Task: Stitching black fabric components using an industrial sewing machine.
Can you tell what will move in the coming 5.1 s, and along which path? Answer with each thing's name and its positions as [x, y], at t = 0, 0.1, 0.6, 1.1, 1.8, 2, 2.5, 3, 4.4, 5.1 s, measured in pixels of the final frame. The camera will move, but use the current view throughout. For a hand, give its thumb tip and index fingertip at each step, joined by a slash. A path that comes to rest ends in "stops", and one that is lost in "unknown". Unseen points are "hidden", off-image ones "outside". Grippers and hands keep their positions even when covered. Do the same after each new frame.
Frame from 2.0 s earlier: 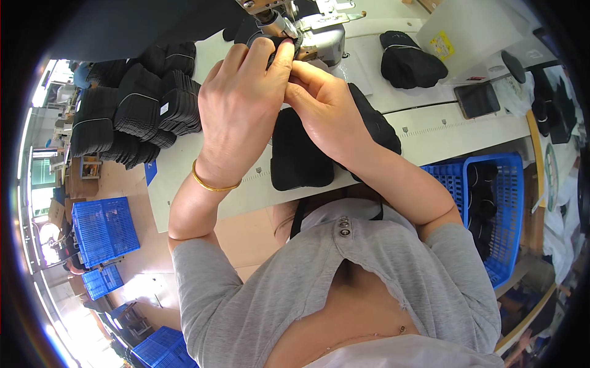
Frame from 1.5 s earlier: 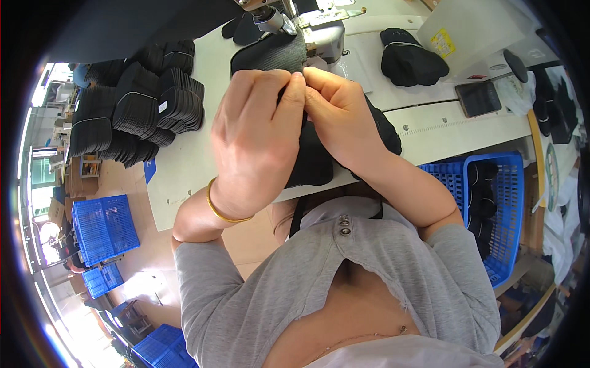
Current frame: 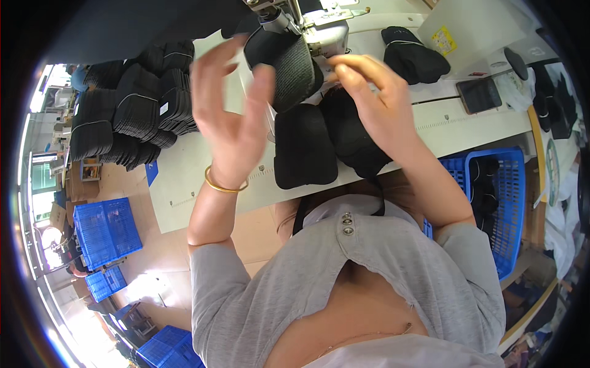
black fabric piece: [282, 68] [282, 67] [242, 28] hidden hidden hidden hidden hidden hidden hidden
black fabric panel: [304, 147] [304, 147] [304, 147] [291, 135] [285, 121] [281, 117] [273, 69] [269, 60] [280, 42] [267, 29]
black fabric piece with markings: [350, 129] [350, 129] [349, 124] [372, 85] [286, 78] [283, 73] hidden hidden hidden hidden
left hand: [262, 65]/[244, 42] [236, 56]/[251, 49] [269, 53]/[249, 40] [292, 123]/[273, 97] [266, 109]/[251, 83] [265, 103]/[253, 77] [257, 38]/[258, 31] [251, 26]/[258, 30] [281, 78]/[297, 59] [275, 72]/[291, 42]
right hand: [332, 73]/[333, 70] [346, 97]/[366, 77] [351, 106]/[361, 90] [389, 82]/[395, 67] [342, 132]/[346, 125] [339, 130]/[343, 126] [323, 70]/[309, 77] [316, 57]/[303, 67] [296, 80]/[279, 86] [287, 79]/[266, 57]

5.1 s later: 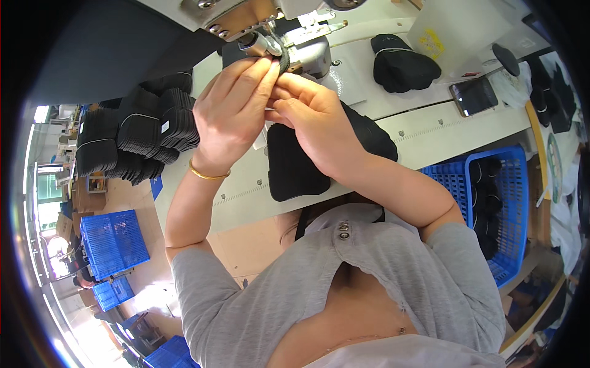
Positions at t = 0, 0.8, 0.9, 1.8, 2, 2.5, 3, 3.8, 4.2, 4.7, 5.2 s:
black fabric panel: [249, 52] [251, 46] [251, 46] [281, 76] [277, 70] [265, 81] [253, 69] [251, 69] [242, 69] [237, 54] [239, 53]
left hand: [262, 92]/[273, 62] [271, 78]/[270, 70] [267, 76]/[267, 71] [268, 83]/[271, 71] [273, 98]/[279, 80] [282, 113]/[291, 90] [279, 99]/[291, 78] [278, 98]/[284, 80] [280, 105]/[285, 79] [258, 88]/[272, 66] [263, 83]/[274, 59]
right hand: [273, 98]/[252, 78] [274, 94]/[258, 95] [270, 95]/[261, 100] [282, 101]/[280, 116] [291, 96]/[288, 112] [306, 110]/[289, 114] [303, 97]/[284, 103] [293, 88]/[277, 101] [296, 91]/[277, 102] [278, 90]/[255, 87] [273, 88]/[255, 72]

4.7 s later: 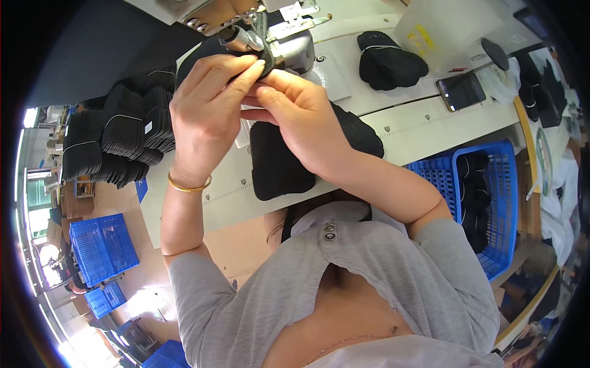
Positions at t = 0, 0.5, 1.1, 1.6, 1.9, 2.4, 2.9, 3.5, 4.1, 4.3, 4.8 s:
black fabric panel: [219, 51] [221, 50] [224, 47] [223, 45] [225, 41] [244, 80] [236, 64] [252, 83] [226, 43] hidden hidden
black fabric panel: [280, 163] [280, 163] [280, 163] [280, 163] [280, 163] [280, 163] [280, 163] [280, 163] [280, 163] [280, 163] [243, 138]
black fabric piece with markings: [360, 136] [360, 136] [360, 136] [360, 136] [360, 136] [360, 136] [360, 136] [360, 136] [360, 136] [316, 131] [268, 103]
left hand: [240, 86]/[255, 63] [246, 81]/[257, 55] [245, 75]/[255, 56] [252, 77]/[247, 82] [256, 74]/[255, 77] [240, 118]/[252, 87] [260, 99]/[267, 73] [248, 91]/[241, 60] [224, 27]/[220, 29] [271, 137]/[248, 113] [251, 123]/[251, 103]
right hand: [261, 87]/[238, 84] [256, 85]/[238, 69] [262, 93]/[241, 73] [274, 91]/[250, 78] [282, 87]/[259, 77] [264, 111]/[255, 104] [276, 92]/[256, 92] [284, 84]/[271, 95] [323, 123]/[337, 100] [330, 116]/[336, 101] [344, 88]/[335, 79]

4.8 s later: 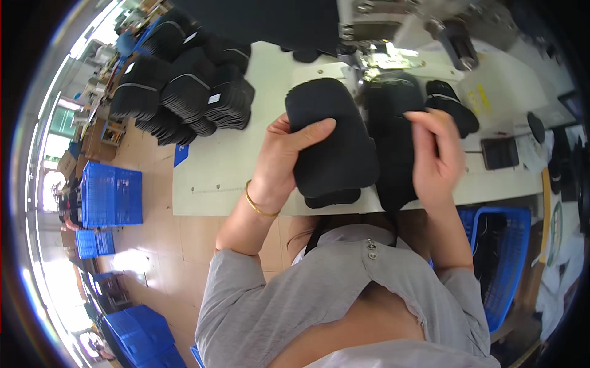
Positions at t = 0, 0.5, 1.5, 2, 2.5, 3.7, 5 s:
black fabric panel: [332, 138] [338, 131] [344, 84] [339, 82] [357, 72] [354, 65] [366, 84]
black fabric piece with markings: [395, 120] [374, 102] hidden hidden hidden hidden hidden
left hand: [334, 128]/[334, 111] [315, 115]/[307, 93] [326, 55]/[326, 53] [322, 55]/[325, 53] [336, 103]/[357, 89] [328, 89]/[352, 76] [347, 79]/[345, 78]
right hand: [415, 125]/[412, 115] [377, 162]/[380, 155] [374, 101]/[380, 97] [366, 100]/[371, 95] [360, 111]/[356, 101] [342, 107]/[328, 86] [335, 108]/[337, 120]

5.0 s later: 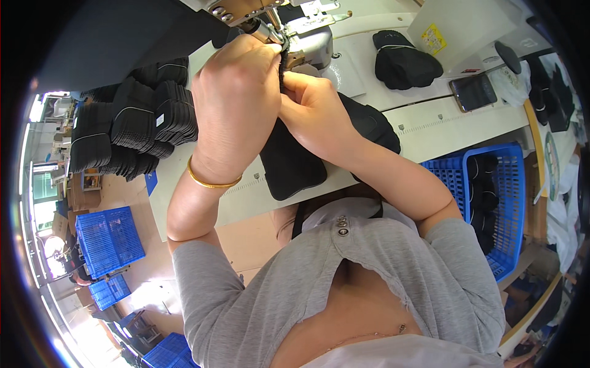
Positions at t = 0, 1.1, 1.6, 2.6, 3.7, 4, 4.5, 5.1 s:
black fabric panel: [280, 60] [267, 69] [258, 57] [250, 55] [242, 40] [241, 39] [259, 55] [261, 73]
left hand: [269, 60]/[267, 60] [282, 105]/[294, 77] [281, 90]/[291, 64] [275, 86]/[286, 67] [267, 73]/[274, 51] [273, 71]/[270, 67] [245, 73]/[259, 54] [281, 112]/[289, 83]
right hand: [268, 94]/[276, 105] [312, 94]/[292, 99] [306, 81]/[286, 88] [293, 79]/[274, 88] [282, 85]/[262, 63] [286, 82]/[265, 66] [300, 83]/[279, 72] [297, 101]/[280, 99]

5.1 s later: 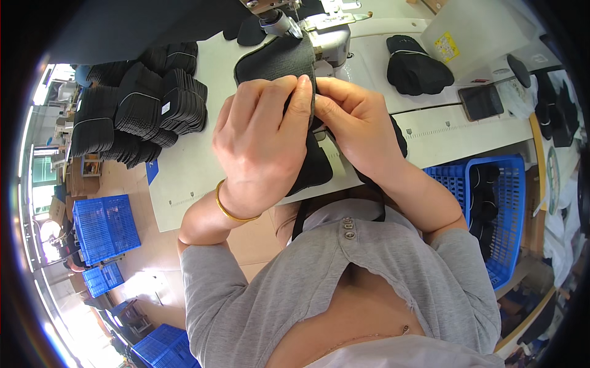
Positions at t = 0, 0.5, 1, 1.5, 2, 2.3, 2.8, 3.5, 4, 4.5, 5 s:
black fabric panel: [275, 66] [267, 41] [278, 71] [255, 31] hidden hidden hidden hidden hidden hidden hidden
black fabric panel: [313, 167] [313, 167] [313, 167] [313, 167] [301, 152] [287, 134] [288, 120] [268, 64] [270, 55] [294, 39] [301, 35]
black fabric piece with markings: [387, 143] [387, 143] [387, 143] [387, 143] [338, 123] [326, 99] [283, 80] hidden hidden hidden hidden
left hand: [292, 107]/[303, 78] [289, 77]/[297, 53] [223, 59]/[228, 47] [266, 36]/[259, 35] [300, 146]/[277, 121] [273, 115]/[270, 94] [256, 108]/[244, 88] [258, 36]/[260, 36] [254, 26]/[261, 31] [279, 80]/[291, 56] [279, 75]/[295, 58]
right hand: [309, 97]/[292, 94] [302, 73]/[283, 78] [345, 87]/[351, 71] [341, 127]/[361, 103] [367, 113]/[370, 102] [347, 100]/[334, 94] [333, 137]/[338, 133] [319, 69]/[304, 67] [314, 64]/[298, 66] [317, 78]/[308, 77] [302, 81]/[284, 85]

